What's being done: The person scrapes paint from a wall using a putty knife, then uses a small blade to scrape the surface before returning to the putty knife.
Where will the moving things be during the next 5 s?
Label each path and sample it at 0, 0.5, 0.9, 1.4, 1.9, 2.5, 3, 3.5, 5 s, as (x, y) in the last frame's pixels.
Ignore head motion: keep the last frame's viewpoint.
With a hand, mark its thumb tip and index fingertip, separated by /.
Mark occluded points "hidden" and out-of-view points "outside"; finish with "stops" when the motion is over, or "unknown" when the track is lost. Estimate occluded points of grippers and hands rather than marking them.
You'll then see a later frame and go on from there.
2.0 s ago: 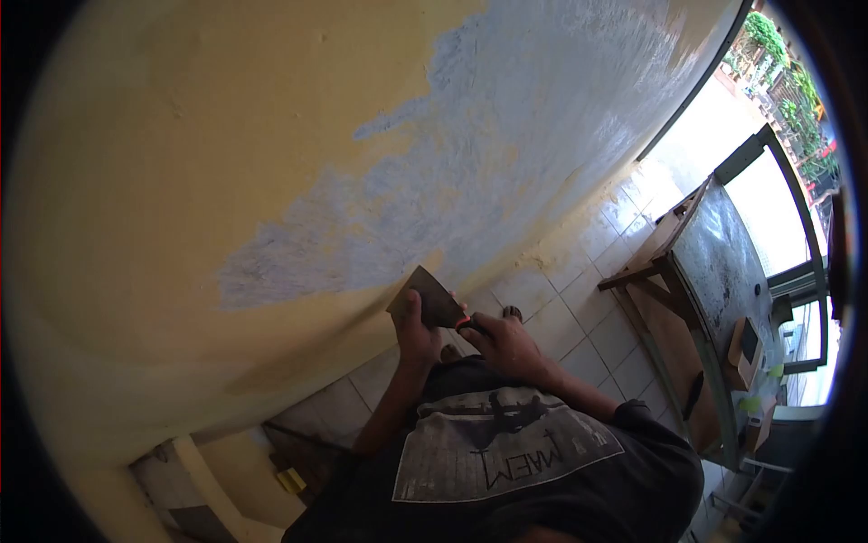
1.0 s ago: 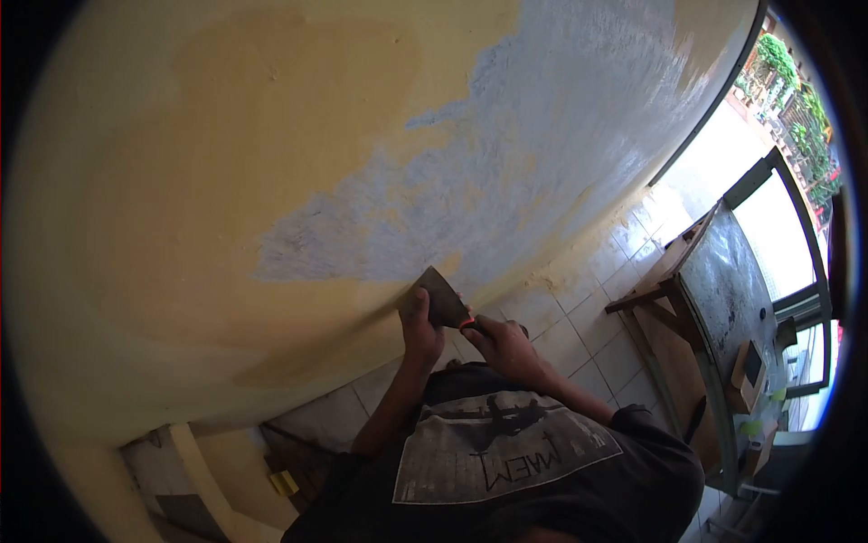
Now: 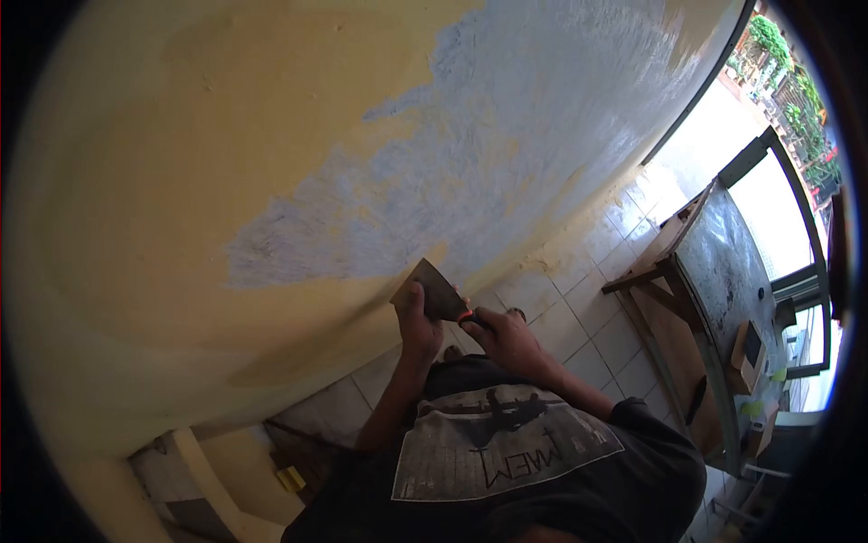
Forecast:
putty knife with black and orange handle: (442, 300) (434, 299) (442, 302) (439, 300) (436, 299) (442, 300) (439, 304) (437, 300) (494, 313)
left hand: (403, 284)/(424, 275) (398, 286)/(421, 278) (403, 284)/(423, 276) (404, 282)/(426, 274) (406, 284)/(426, 275) (401, 285)/(422, 277) (409, 289)/(421, 278) (399, 286)/(420, 276) (439, 315)/(467, 294)
right hand: (464, 324)/(473, 326) (461, 328)/(469, 329) (462, 326)/(467, 326) (462, 327)/(471, 327) (462, 328)/(469, 327) (465, 324)/(473, 324) (462, 330)/(469, 330) (462, 328)/(467, 327) (509, 318)/(503, 333)

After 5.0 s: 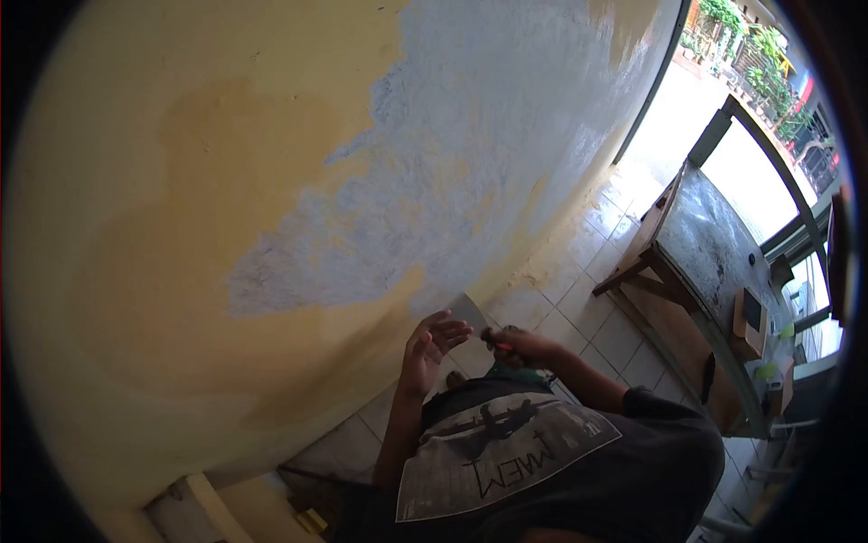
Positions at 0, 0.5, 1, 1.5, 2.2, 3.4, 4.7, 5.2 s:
putty knife with black and orange handle: (479, 327) (516, 223) (556, 352) (619, 388) (581, 357) (368, 443) (367, 454) (380, 458)
left hand: (423, 333)/(448, 311) (423, 343)/(445, 328) (626, 510)/(639, 483) (747, 400)/(753, 387) (600, 443)/(602, 408) (366, 498)/(334, 461) (369, 532)/(360, 504) outside
right hand: (494, 329)/(490, 345) (549, 266)/(520, 283) (555, 355)/(556, 362) (618, 395)/(620, 402) (581, 372)/(584, 365) (360, 455)/(360, 435) (328, 452)/(343, 450) (335, 486)/(339, 475)

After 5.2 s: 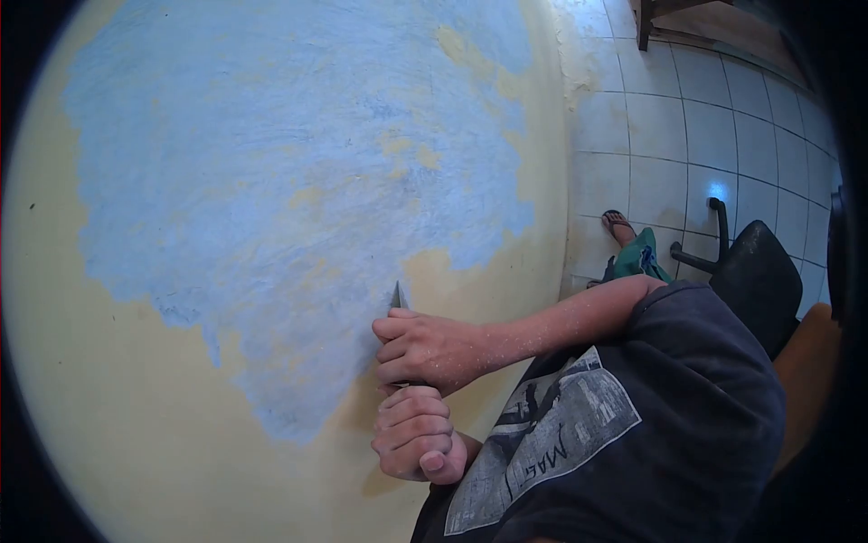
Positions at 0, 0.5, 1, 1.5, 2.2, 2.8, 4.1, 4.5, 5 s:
putty knife with black and orange handle: (404, 346) (403, 345) (409, 326) (416, 318) (410, 320) (421, 306) (431, 291) (426, 293) (427, 284)
left hand: (430, 452)/(440, 445) (441, 436)/(450, 433) (447, 410)/(456, 412) (461, 386)/(463, 390) (466, 388)/(463, 392) (475, 360)/(473, 370) (488, 331)/(485, 347) (498, 331)/(488, 346) (494, 324)/(487, 342)
right hand: (405, 396)/(402, 384) (406, 391)/(401, 382) (423, 377)/(417, 365) (412, 373)/(418, 358) (423, 370)/(421, 355) (418, 359)/(424, 342) (434, 348)/(439, 326) stops

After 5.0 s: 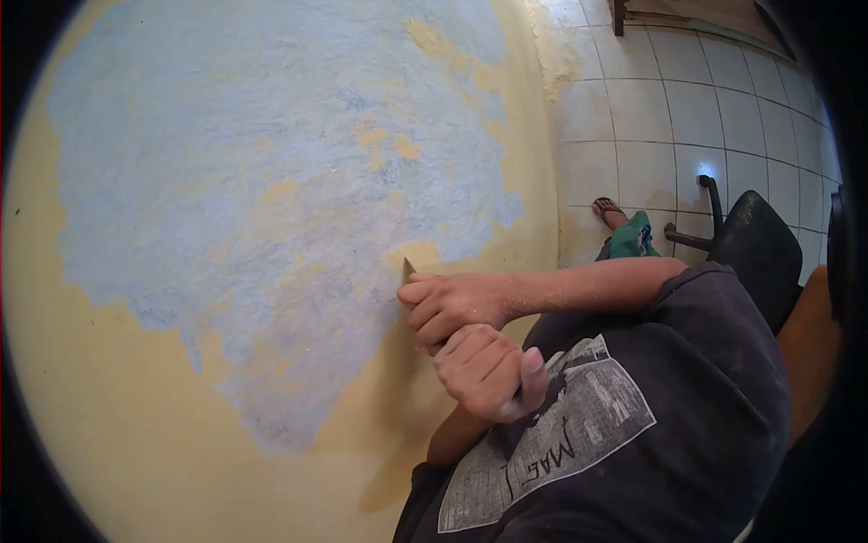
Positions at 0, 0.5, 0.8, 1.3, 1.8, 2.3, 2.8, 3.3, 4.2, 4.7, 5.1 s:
putty knife with black and orange handle: (433, 310) (433, 301) (437, 300) (437, 299) (435, 311) (436, 304) (437, 302) (439, 295) (439, 289) stops
left hand: (516, 351)/(507, 367) (519, 344)/(509, 360) (513, 344)/(505, 357) (521, 348)/(512, 362) (520, 350)/(508, 368) (514, 341)/(504, 358) (520, 333)/(512, 354) (509, 329)/(501, 351) (516, 328)/(505, 346) (524, 324)/(511, 346) (523, 323)/(512, 344)

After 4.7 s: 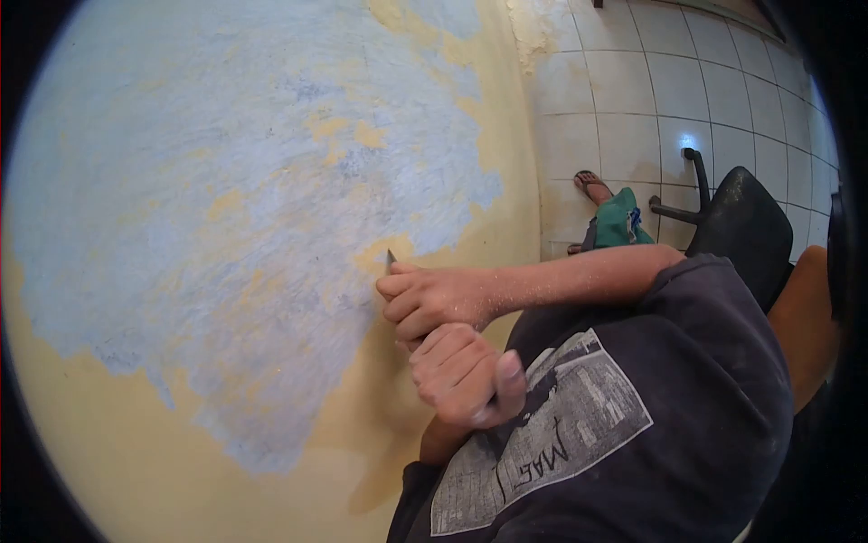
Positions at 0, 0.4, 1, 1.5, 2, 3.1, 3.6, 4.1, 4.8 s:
putty knife with black and orange handle: (415, 304) (414, 302) (421, 303) (423, 295) (443, 300) (447, 273) (442, 276) (439, 274) (441, 268)
left hand: (507, 349)/(494, 366) (506, 345)/(495, 363) (513, 339)/(500, 355) (517, 323)/(500, 347) (564, 355)/(525, 361) (428, 273)/(430, 244) (425, 276)/(424, 249) (425, 271)/(424, 246) (425, 266)/(425, 241)
right hand: (431, 364)/(422, 344) (431, 364)/(429, 344) (435, 357)/(431, 337) (423, 337)/(431, 321) (518, 273)/(518, 291) (469, 278)/(485, 276) (467, 271)/(485, 264) stops

